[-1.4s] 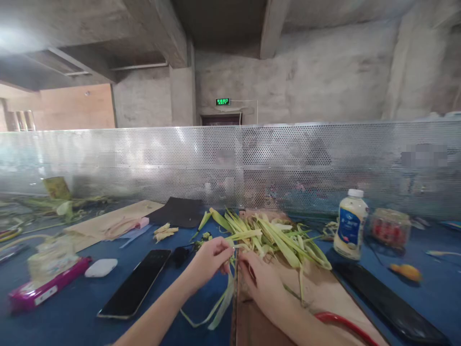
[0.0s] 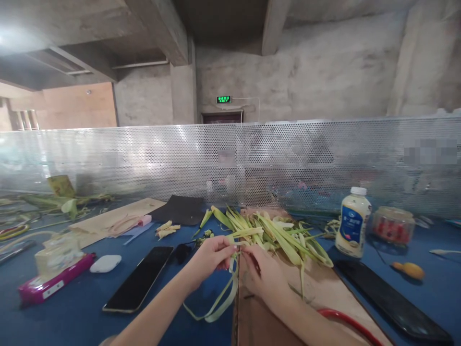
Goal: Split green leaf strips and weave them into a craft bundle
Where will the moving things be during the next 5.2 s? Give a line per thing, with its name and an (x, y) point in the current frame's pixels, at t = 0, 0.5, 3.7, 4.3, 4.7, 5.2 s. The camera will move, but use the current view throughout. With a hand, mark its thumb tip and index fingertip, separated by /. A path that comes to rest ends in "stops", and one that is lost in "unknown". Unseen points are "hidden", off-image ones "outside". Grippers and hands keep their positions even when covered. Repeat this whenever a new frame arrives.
left hand: (237, 247)/(233, 255) (237, 247)/(232, 256) (230, 241)/(225, 248) (237, 246)/(233, 254) stops
right hand: (247, 256)/(242, 257) (250, 254)/(244, 252) (274, 236)/(267, 229) (236, 265)/(236, 271) (246, 262)/(236, 247) (244, 256)/(240, 260)

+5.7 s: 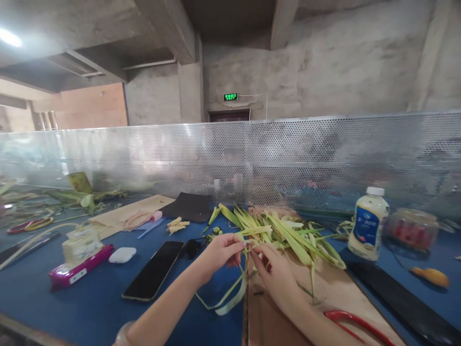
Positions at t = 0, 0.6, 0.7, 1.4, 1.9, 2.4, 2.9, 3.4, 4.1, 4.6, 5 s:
left hand: (246, 243)/(242, 252) (245, 243)/(241, 251) (245, 243)/(241, 251) (245, 242)/(239, 251) (251, 246)/(245, 257) (250, 243)/(245, 253) (250, 246)/(247, 255) (251, 247)/(248, 257) (249, 244)/(247, 252) (249, 248)/(247, 253) (248, 262)/(250, 253)
right hand: (254, 253)/(252, 259) (255, 256)/(255, 263) (256, 256)/(255, 262) (260, 253)/(259, 254) (252, 261)/(252, 257) (254, 260)/(251, 255) (254, 264)/(248, 261) (254, 266)/(251, 269) (260, 264)/(252, 255) (251, 269)/(253, 273) (258, 260)/(255, 261)

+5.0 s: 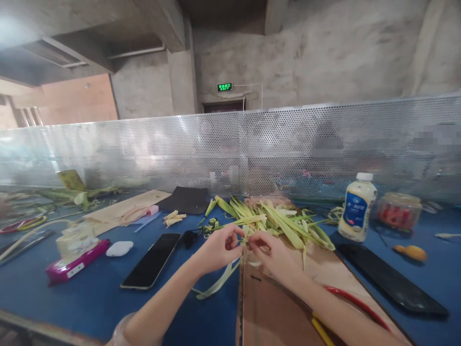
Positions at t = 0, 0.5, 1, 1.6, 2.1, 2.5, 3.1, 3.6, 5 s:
left hand: (241, 248)/(244, 240) (240, 239)/(245, 236) (237, 238)/(242, 235) (250, 251)/(247, 236) (249, 251)/(248, 237) (249, 255)/(247, 235) (253, 251)/(247, 244) (252, 248)/(246, 247) (246, 235)/(245, 235)
right hand: (252, 246)/(249, 247) (254, 243)/(252, 246) (255, 242)/(253, 246) (251, 246)/(255, 252) (251, 239)/(249, 242) (249, 241)/(249, 243) (249, 241)/(249, 244) (250, 239)/(250, 242) (252, 236)/(248, 232)

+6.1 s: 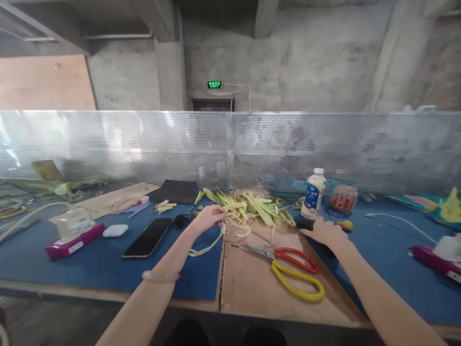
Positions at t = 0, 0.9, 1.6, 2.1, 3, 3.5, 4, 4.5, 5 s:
woven green leaf strip bundle: (225, 223) (222, 224) (221, 218) (223, 218) (224, 216) (224, 215) (216, 218) stops
left hand: (228, 215)/(226, 217) (227, 213)/(225, 215) (222, 213)/(224, 210) (220, 214)/(224, 211) (220, 212)/(223, 210) (222, 205)/(221, 208) stops

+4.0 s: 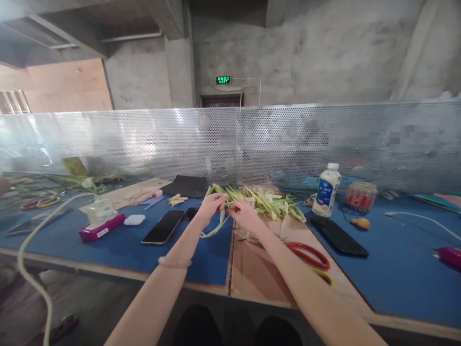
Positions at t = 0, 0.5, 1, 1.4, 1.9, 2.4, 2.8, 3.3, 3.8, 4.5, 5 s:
left hand: (228, 196)/(227, 203) (229, 197)/(228, 203) (230, 197)/(227, 204) (230, 198)/(228, 204) (230, 198)/(228, 205) (233, 206)/(233, 210) (233, 205)/(232, 211) (230, 201)/(230, 206) (227, 200)/(228, 202) (228, 199)/(229, 201) (229, 198)/(233, 201)
right hand: (228, 210)/(230, 214) (227, 211)/(229, 214) (229, 210)/(231, 216) (233, 210)/(232, 217) (235, 210)/(235, 218) (236, 208)/(235, 214) (237, 209)/(235, 214) (234, 205)/(232, 205) (232, 205)/(233, 213) (236, 200)/(234, 206) (236, 205)/(231, 198)

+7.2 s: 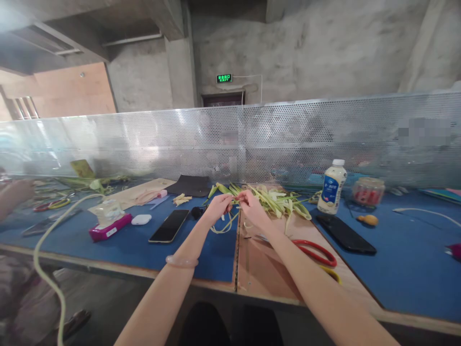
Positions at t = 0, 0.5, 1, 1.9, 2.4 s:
left hand: (233, 197)/(235, 204) (233, 196)/(238, 201) (238, 199)/(242, 201) (241, 210)/(241, 199) (243, 213)/(243, 199)

